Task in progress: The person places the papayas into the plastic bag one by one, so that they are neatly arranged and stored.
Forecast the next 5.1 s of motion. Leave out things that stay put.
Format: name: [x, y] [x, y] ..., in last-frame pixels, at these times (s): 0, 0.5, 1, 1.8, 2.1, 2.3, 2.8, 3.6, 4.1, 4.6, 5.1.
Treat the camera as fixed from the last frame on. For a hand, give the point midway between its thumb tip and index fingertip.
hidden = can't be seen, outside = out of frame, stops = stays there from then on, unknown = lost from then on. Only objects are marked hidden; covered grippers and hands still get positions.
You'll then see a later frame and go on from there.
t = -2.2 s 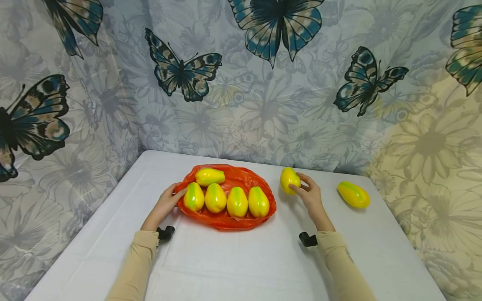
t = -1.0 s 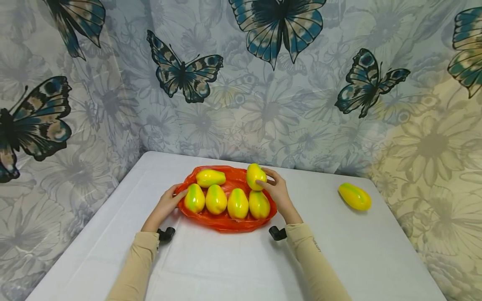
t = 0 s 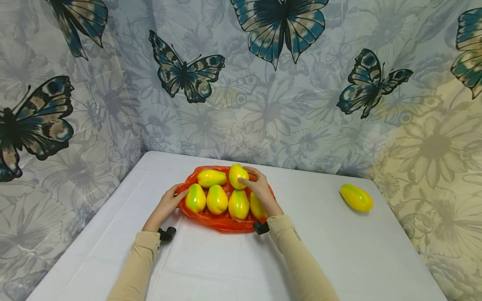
right hand: [247, 172] [242, 173] [241, 174] [238, 175] [240, 174] [241, 173] [253, 172] [292, 173] [324, 177] [357, 181] [378, 188]

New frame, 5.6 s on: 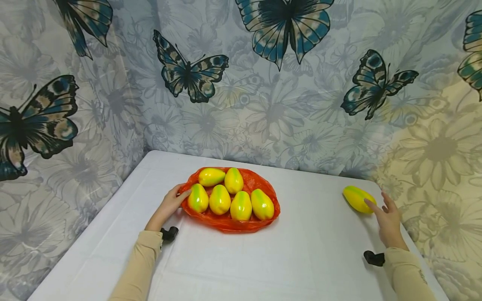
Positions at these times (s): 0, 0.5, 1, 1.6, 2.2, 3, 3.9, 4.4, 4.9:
yellow-green papaya: [359, 200] [359, 200] [359, 199] [357, 199] [352, 198] [340, 195] [315, 186] [299, 179] [279, 175]
right hand: [384, 195] [378, 197] [373, 196] [371, 196] [366, 194] [353, 192] [327, 182] [310, 178] [290, 172]

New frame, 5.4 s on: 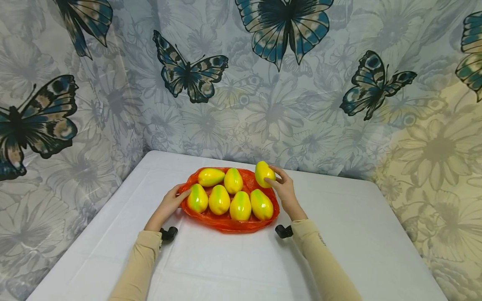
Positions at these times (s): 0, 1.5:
yellow-green papaya: [264, 175] [253, 181]
right hand: [274, 172] [260, 180]

